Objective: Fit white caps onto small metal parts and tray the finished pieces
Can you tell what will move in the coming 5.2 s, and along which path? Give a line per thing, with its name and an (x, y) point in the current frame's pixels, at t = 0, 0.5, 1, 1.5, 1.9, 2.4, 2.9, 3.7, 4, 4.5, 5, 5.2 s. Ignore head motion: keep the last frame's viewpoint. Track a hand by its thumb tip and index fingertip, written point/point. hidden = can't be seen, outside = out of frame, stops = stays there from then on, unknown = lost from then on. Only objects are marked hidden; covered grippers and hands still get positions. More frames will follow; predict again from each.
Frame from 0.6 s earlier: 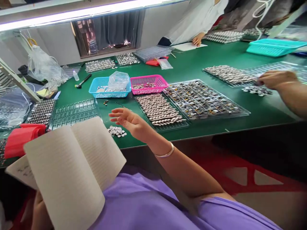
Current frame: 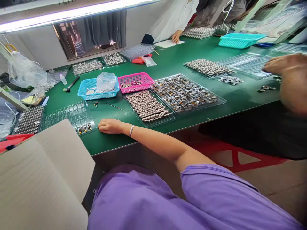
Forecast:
pink-covered notebook: hidden (116, 150) (114, 156) (117, 154) (119, 152) (120, 151) (120, 152) (120, 153) (120, 153) (120, 153) (118, 150) (119, 150)
blue pen: hidden (114, 141) (103, 127) (114, 145) (109, 142) (110, 145) (109, 146) (110, 144) (109, 145) (111, 134) (108, 128) (103, 128)
right hand: (100, 130)/(103, 133) (105, 206)/(112, 194) (111, 141)/(110, 137) (100, 145)/(101, 144) (95, 146)/(101, 145) (100, 145)/(107, 149) (100, 146)/(106, 150) (100, 145)/(106, 148) (99, 146)/(106, 149) (100, 136)/(104, 141) (101, 138)/(105, 133) (101, 134)/(107, 139)

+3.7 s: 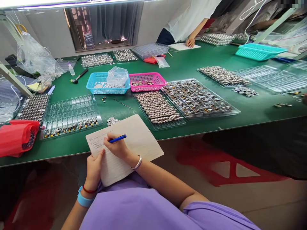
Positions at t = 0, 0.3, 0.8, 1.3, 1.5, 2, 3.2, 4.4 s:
pink-covered notebook: (124, 149) (124, 149) (124, 149) (123, 147) (124, 147) (123, 148) (104, 72) outside
blue pen: (116, 139) (115, 140) (118, 129) (115, 122) (111, 122) (113, 127) hidden hidden
left hand: (104, 150)/(103, 147) (105, 149)/(103, 147) (103, 149)/(103, 148) (103, 150)/(103, 150) (105, 151)/(103, 152) (105, 152)/(104, 155) (73, 95)/(74, 93) outside
right hand: (105, 139)/(112, 143) (105, 140)/(112, 143) (107, 130)/(110, 135) (108, 132)/(112, 127) (109, 128)/(113, 133) (112, 133)/(116, 137) (133, 55)/(124, 62) outside

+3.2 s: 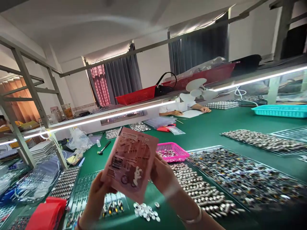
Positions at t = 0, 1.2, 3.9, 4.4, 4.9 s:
pink-covered notebook: (130, 164) (80, 110) (83, 113) hidden hidden
left hand: (109, 178)/(109, 174) (71, 111)/(73, 111) (117, 172)/(128, 168) (115, 177)/(119, 177) unknown
right hand: (148, 153)/(144, 152) (91, 110)/(87, 109) unknown

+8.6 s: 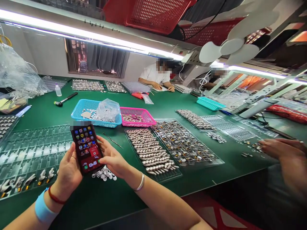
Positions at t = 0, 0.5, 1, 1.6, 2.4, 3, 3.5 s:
right hand: (98, 163)/(95, 138) (102, 165)/(99, 139) (101, 166)/(99, 140) (100, 167)/(99, 139) (99, 174)/(98, 137) (96, 175)/(99, 138) (93, 174)/(100, 139)

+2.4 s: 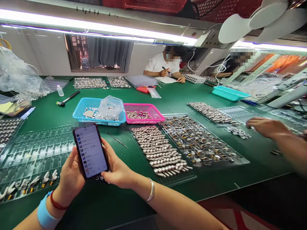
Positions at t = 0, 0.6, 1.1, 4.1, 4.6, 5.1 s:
right hand: (101, 178)/(99, 138) (98, 178)/(100, 138) (95, 178)/(101, 139) outside outside outside

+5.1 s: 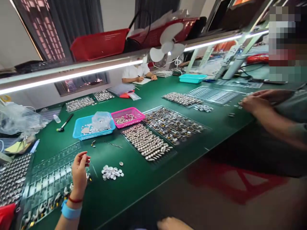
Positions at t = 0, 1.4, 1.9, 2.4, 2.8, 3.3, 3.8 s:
small metal part: hidden (110, 180) (129, 192) (134, 193) (136, 195) (136, 198) (137, 196)
right hand: outside (105, 185)/(105, 177) (128, 196)/(126, 191) (137, 197)/(133, 187) (140, 202)/(137, 196) (139, 199)/(136, 201) (140, 195)/(141, 202)

